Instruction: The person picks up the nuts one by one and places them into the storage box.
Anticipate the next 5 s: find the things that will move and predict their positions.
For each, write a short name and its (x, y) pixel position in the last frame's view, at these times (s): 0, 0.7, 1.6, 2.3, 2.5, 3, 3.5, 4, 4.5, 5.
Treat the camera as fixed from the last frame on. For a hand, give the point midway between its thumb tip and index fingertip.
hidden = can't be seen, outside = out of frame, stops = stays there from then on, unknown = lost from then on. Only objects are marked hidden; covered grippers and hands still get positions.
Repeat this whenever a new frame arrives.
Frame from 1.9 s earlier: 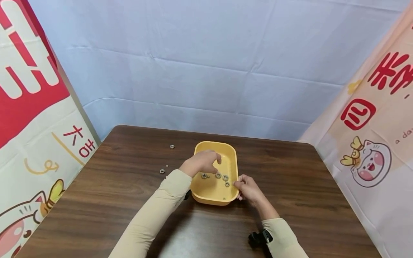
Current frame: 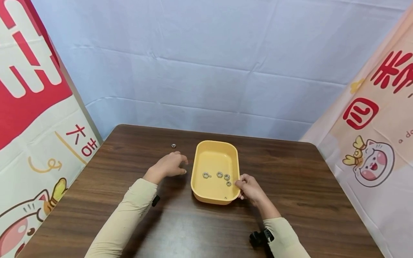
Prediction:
silver hex nut: (164, 170) (164, 170) (164, 170) (164, 170) (163, 170) (162, 171) (163, 170) (172, 170) (178, 168) (186, 167)
left hand: (192, 168) (180, 170) (171, 172) (170, 172) (169, 172) (166, 172) (167, 172) (175, 171) (181, 171) (188, 170)

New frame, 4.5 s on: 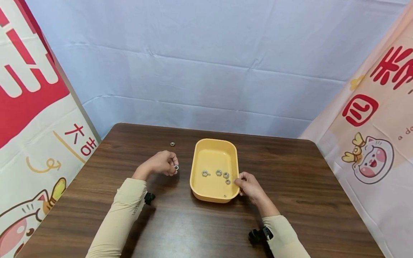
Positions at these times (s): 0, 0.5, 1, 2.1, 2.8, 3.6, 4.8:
silver hex nut: (177, 167) (184, 166) (191, 168) (201, 168) (205, 172) (206, 174) (225, 193)
left hand: (180, 169) (187, 168) (194, 170) (204, 169) (210, 169) (215, 169) (223, 168)

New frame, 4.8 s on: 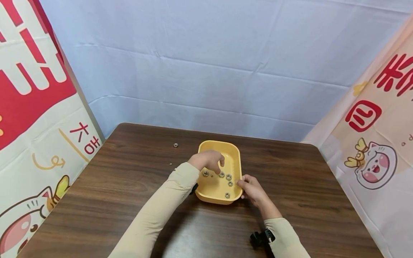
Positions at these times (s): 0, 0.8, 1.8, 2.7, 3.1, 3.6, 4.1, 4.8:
left hand: (226, 170) (217, 165) (201, 161) (182, 163) (178, 164) (174, 166) (174, 166) (177, 167)

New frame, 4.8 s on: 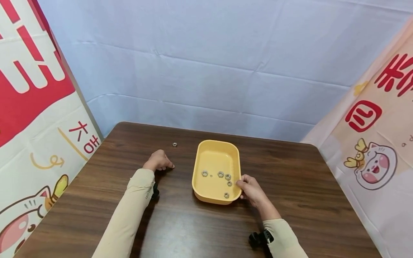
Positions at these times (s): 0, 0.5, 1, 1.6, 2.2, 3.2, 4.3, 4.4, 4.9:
tiny silver nut: hidden hidden (170, 169) (170, 169) (181, 162) (197, 160) (205, 166) stops
left hand: (177, 167) (176, 167) (175, 167) (175, 166) (186, 161) (202, 162) (209, 166) (208, 166) (212, 164)

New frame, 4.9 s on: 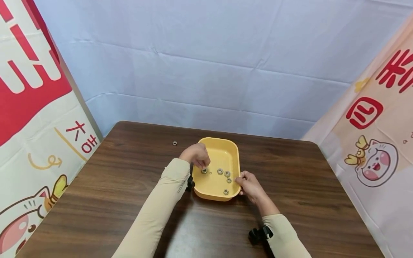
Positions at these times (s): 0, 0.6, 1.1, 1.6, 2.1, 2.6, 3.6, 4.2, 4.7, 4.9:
tiny silver nut: (206, 166) hidden hidden (216, 178) stops
left hand: (212, 163) (215, 163) (216, 164) (219, 166) (224, 167) (221, 166) (212, 162) (207, 161) (202, 159) (199, 157)

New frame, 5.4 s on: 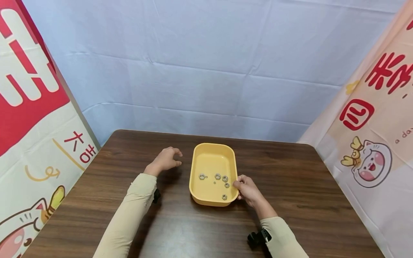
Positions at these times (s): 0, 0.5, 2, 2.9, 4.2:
left hand: (187, 160) (182, 156) (178, 150) (180, 154) (179, 154)

